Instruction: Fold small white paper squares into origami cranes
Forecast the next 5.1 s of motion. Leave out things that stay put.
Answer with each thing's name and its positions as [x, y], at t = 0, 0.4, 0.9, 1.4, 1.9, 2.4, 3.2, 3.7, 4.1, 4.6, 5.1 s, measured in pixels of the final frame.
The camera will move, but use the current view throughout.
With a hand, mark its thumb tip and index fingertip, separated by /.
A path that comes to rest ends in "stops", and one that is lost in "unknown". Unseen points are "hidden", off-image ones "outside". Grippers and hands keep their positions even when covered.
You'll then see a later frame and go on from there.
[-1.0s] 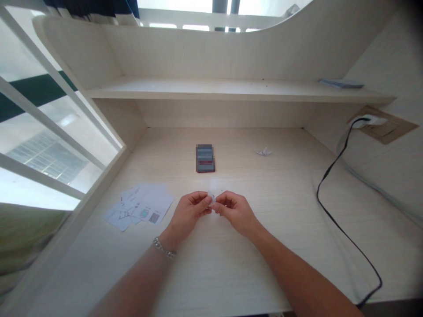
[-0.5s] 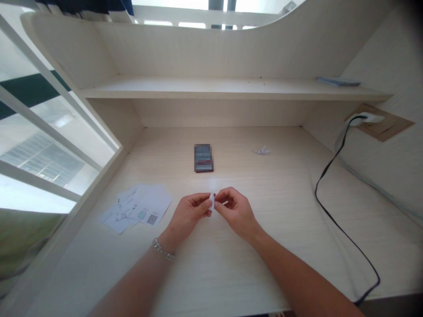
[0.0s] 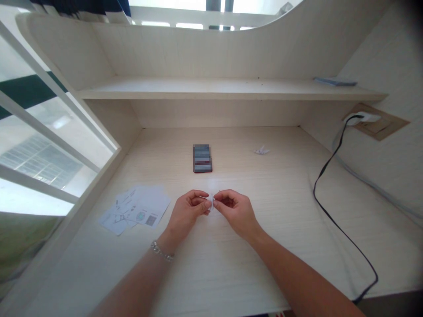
left hand: [211, 203]/[208, 197] [213, 204]/[209, 199] [212, 202]/[210, 199] [214, 206]/[214, 202] [214, 205]/[216, 203] [215, 209]/[216, 204] [213, 206]/[213, 200] [211, 202]/[207, 194] [211, 202]/[206, 193] [212, 202]/[207, 195] [211, 200]/[201, 193]
right hand: [215, 202]/[215, 200] [215, 203]/[214, 203] [216, 202]/[215, 200] [216, 207]/[220, 199] [219, 208]/[215, 207] [219, 207]/[216, 210] [216, 206]/[213, 207] stops

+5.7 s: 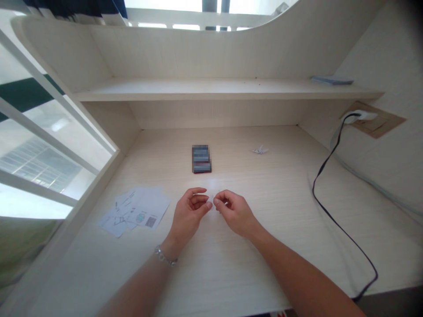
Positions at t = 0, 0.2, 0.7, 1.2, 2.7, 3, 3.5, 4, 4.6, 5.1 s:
left hand: [213, 204]/[205, 191] [212, 203]/[205, 191] [212, 204]/[205, 192] [213, 207]/[211, 201] [208, 199]/[207, 198] [208, 199]/[207, 197] [211, 202]/[207, 198] [209, 204]/[208, 196] [211, 207]/[215, 199] [211, 204]/[211, 209]

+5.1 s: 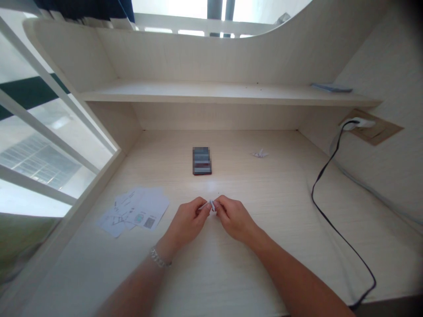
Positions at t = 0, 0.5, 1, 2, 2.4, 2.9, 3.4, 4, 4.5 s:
white origami crane: [213, 206] [213, 208] [214, 206] [216, 204] [214, 206] [214, 203] [214, 202] [216, 203] [215, 197]
left hand: [211, 206]/[211, 212] [212, 208]/[212, 218] [213, 203]/[212, 214] [211, 201]/[214, 213] [212, 202]/[211, 212] [209, 200]/[211, 211] stops
right hand: [217, 204]/[216, 211] [215, 207]/[218, 218] [215, 201]/[217, 212] [222, 199]/[222, 210] [217, 204]/[218, 213] [220, 200]/[219, 209] [222, 198]/[219, 209] [231, 191]/[228, 211] [236, 186]/[231, 203]

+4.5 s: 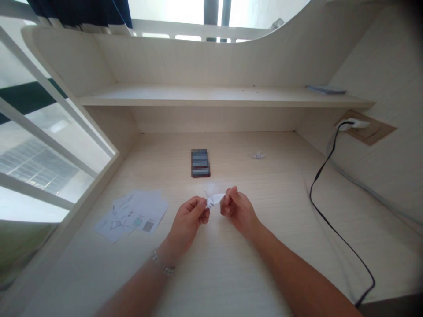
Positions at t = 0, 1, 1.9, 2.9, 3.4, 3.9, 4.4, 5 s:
white origami crane: [213, 200] [223, 194] [215, 198] [217, 190] [256, 169] [261, 159] stops
left hand: [204, 201]/[207, 210] [198, 198]/[198, 213] [207, 202]/[205, 210] [208, 201]/[207, 206] [215, 210]/[213, 216] [218, 213]/[216, 219] stops
right hand: [234, 188]/[228, 205] [228, 190]/[231, 199] [222, 192]/[221, 203] [220, 196]/[220, 196] [259, 171]/[258, 172] [266, 163]/[266, 164] stops

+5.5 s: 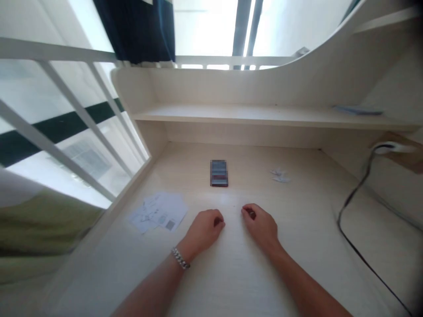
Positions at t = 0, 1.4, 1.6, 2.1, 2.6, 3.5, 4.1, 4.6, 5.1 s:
white paper square with QR code: [170, 214] [187, 215] [217, 228] [233, 233] stops
left hand: [223, 224]/[224, 226] [185, 212]/[182, 213] [215, 224]/[212, 220] [225, 250]/[234, 244] [227, 249]/[231, 247] [223, 230]/[217, 220] [223, 230]/[216, 224] stops
right hand: [244, 210]/[242, 209] [227, 213]/[224, 212] [227, 217]/[226, 211] [242, 229]/[243, 227] [244, 250]/[239, 249] [242, 233]/[247, 232] [242, 232]/[248, 236] stops

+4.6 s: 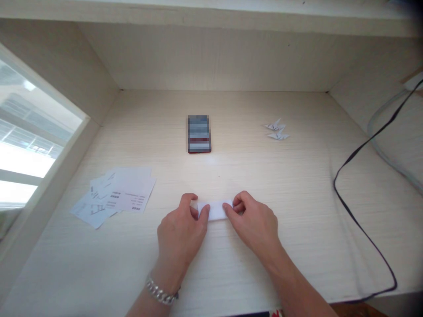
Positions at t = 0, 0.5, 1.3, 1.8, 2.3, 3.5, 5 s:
white paper square with QR code: [215, 210] [216, 210] [216, 210] [215, 210] [215, 210] [216, 213] [212, 220]
left hand: [205, 207]/[197, 200] [205, 207]/[197, 200] [205, 205]/[197, 201] [205, 206]/[197, 203] [205, 206]/[197, 202] [208, 214]/[204, 210] [201, 250]/[206, 227]
right hand: [228, 204]/[235, 208] [228, 204]/[235, 209] [229, 205]/[235, 208] [229, 204]/[235, 208] [228, 204]/[235, 208] [211, 241]/[210, 219] [211, 251]/[214, 223]

